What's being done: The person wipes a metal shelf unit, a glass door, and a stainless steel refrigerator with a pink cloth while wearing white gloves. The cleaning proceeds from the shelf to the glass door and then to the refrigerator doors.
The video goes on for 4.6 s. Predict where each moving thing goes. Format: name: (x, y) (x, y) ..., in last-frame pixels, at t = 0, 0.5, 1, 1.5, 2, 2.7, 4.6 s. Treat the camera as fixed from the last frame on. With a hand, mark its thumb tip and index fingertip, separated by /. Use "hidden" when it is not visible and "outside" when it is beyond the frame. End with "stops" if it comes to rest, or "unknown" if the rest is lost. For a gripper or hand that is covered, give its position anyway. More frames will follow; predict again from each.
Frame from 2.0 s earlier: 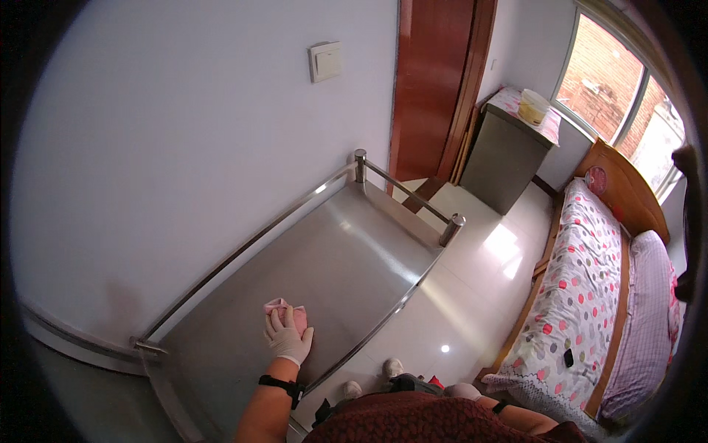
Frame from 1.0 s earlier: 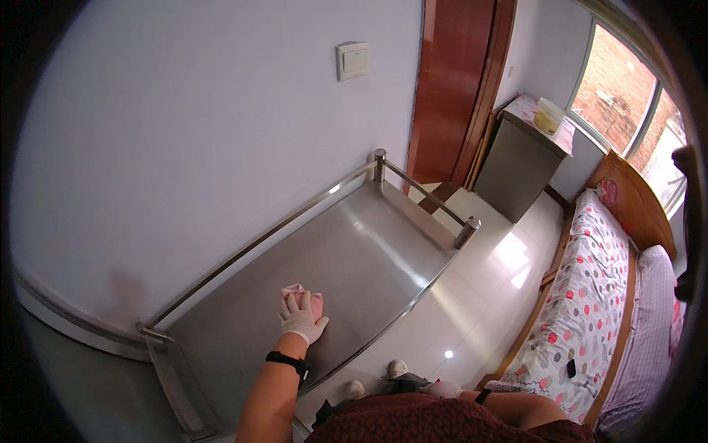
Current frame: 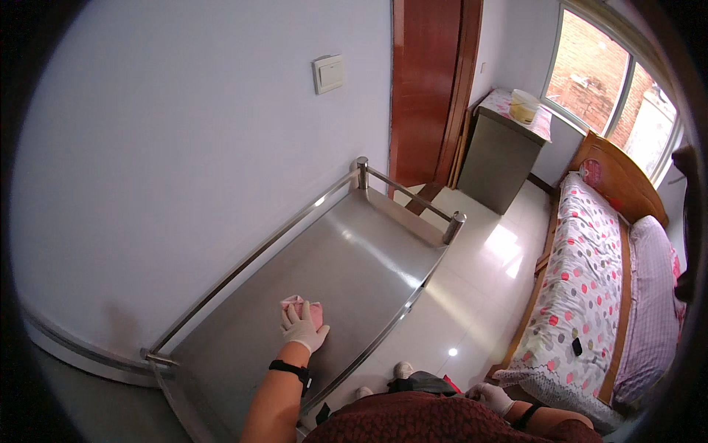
black smartphone with red edge: hidden hidden hidden hidden (456, 399) (442, 404) hidden
left hand: (327, 328)/(303, 302) (326, 329)/(302, 302) (327, 330)/(302, 304) (324, 331)/(300, 304) (320, 332)/(297, 302) (312, 331)/(294, 299) (323, 333)/(301, 304)
right hand: (467, 402)/(467, 396) (444, 401)/(453, 398) (477, 411)/(466, 404) (469, 410)/(459, 404) (469, 421)/(459, 397) (450, 430)/(451, 392) (452, 387)/(458, 397)

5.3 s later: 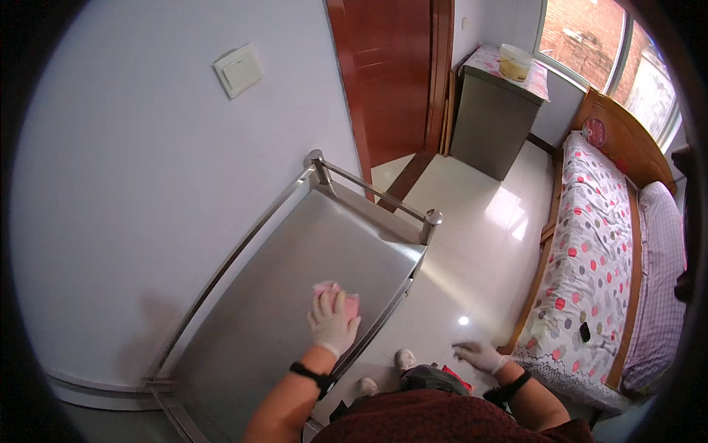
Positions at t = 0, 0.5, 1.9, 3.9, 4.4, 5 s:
pink cloth: (335, 299) (398, 237) (345, 270) (274, 263) (343, 206) (365, 301)
left hand: (357, 320)/(341, 292) (416, 262)/(405, 236) (368, 287)/(347, 262) (291, 267)/(268, 257) (365, 215)/(342, 199) (383, 325)/(374, 300)
right hand: (453, 350)/(450, 347) (406, 211)/(411, 206) (409, 204)/(413, 204) (409, 214)/(411, 195) (406, 230)/(399, 206) (413, 217)/(408, 199)

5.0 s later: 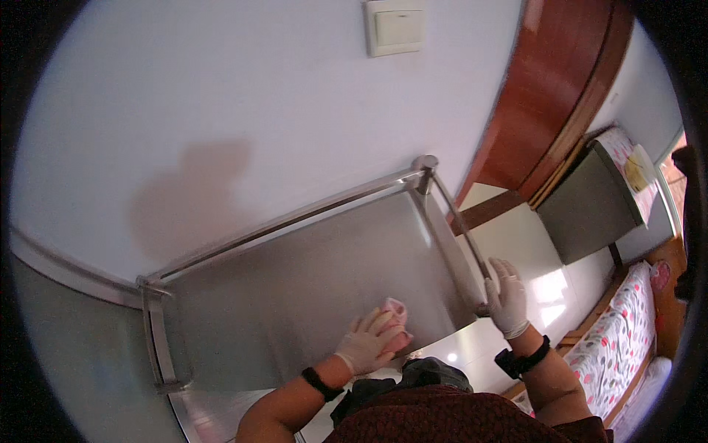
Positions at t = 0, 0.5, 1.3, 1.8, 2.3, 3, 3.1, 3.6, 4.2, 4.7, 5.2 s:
pink cloth: (391, 323) (195, 369) (290, 299) (451, 243) (357, 243) (175, 313) (175, 311) (313, 269) (321, 286) (194, 362) (256, 350)
left hand: (391, 355)/(399, 327) (209, 376)/(192, 360) (311, 320)/(293, 289) (461, 273)/(457, 244) (372, 265)/(361, 235) (182, 311)/(166, 309) (187, 308)/(171, 306) (335, 290)/(318, 258) (336, 307)/(324, 276) (199, 359)/(185, 351) (281, 367)/(257, 341)
right hand: (489, 282)/(494, 259) (498, 271)/(505, 252) (495, 277)/(502, 258) (481, 303)/(489, 268) (494, 293)/(496, 264) (507, 279)/(515, 257) (507, 278)/(516, 257) (499, 276)/(508, 257) (495, 277)/(502, 258) (499, 274)/(504, 258) (493, 281)/(496, 266)

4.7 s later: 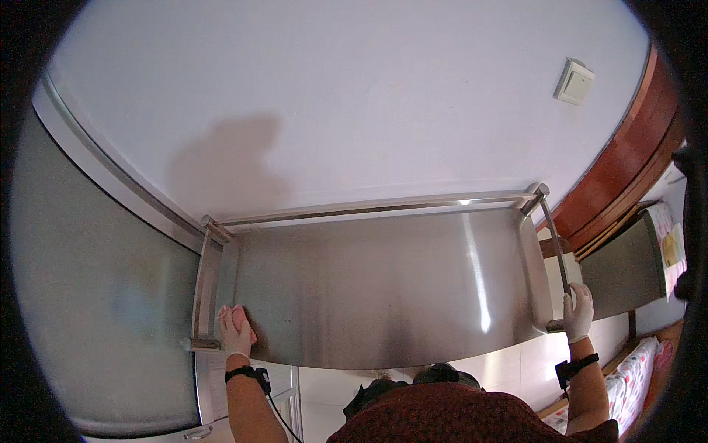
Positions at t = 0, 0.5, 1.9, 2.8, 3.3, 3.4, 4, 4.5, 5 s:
pink cloth: (237, 322) (327, 325) (237, 333) (451, 280) (482, 284) (447, 279) (228, 329) (313, 309) (368, 313)
left hand: (245, 320)/(229, 307) (348, 348)/(332, 316) (251, 338)/(231, 323) (460, 303)/(458, 276) (480, 309)/(485, 279) (455, 303)/(455, 270) (239, 328)/(218, 321) (339, 323)/(312, 293) (346, 348)/(336, 328)

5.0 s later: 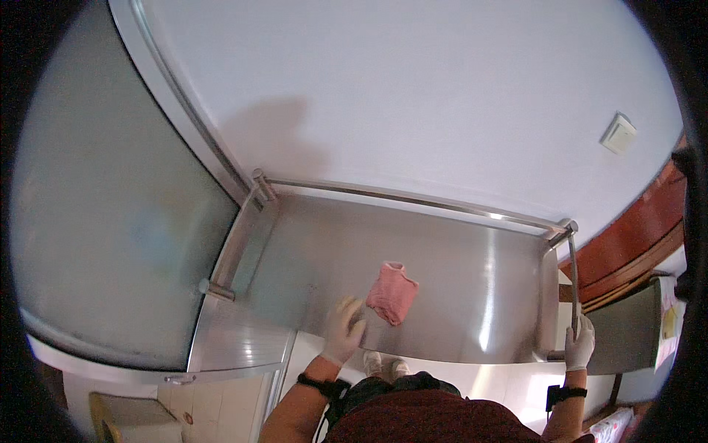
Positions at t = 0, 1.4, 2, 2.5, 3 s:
pink cloth: (393, 292) (275, 255) (211, 218) (169, 293) (147, 350)
left hand: (362, 321)/(358, 299) (290, 427)/(292, 427) (323, 441)/(320, 439) outside outside
right hand: (571, 330)/(583, 316) (273, 278)/(274, 253) (211, 214)/(208, 205) unknown

